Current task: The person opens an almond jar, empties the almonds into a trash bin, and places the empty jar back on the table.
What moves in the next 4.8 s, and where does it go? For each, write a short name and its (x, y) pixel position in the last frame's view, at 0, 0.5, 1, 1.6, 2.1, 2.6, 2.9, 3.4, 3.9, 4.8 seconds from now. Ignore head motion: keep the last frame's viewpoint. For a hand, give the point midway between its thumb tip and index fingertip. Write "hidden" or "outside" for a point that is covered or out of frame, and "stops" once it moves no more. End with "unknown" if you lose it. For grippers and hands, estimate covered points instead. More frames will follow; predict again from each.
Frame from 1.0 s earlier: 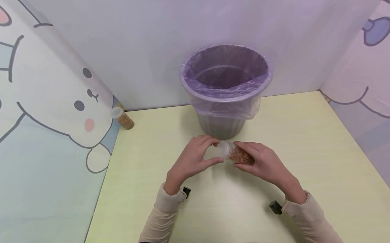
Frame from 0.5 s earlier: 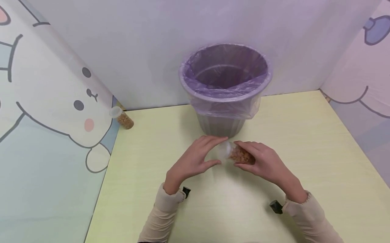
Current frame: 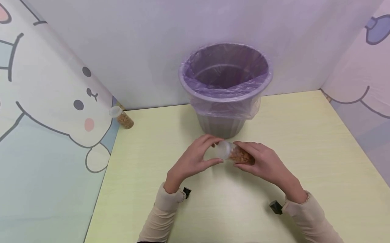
clear plastic almond jar: (239, 154) (239, 154) (241, 153) (242, 154) (243, 155) (243, 157) (244, 157) (249, 156) (262, 144) (281, 122)
translucent round jar lid: (224, 150) (222, 148) (219, 147) (218, 150) (218, 155) (214, 157) stops
left hand: (224, 152) (224, 150) (220, 149) (221, 152) (220, 157) (215, 159) (213, 161) (213, 162) (212, 159) (179, 99)
right hand: (236, 157) (235, 157) (240, 157) (242, 158) (243, 160) (245, 161) (245, 161) (250, 160) (262, 148) (282, 128)

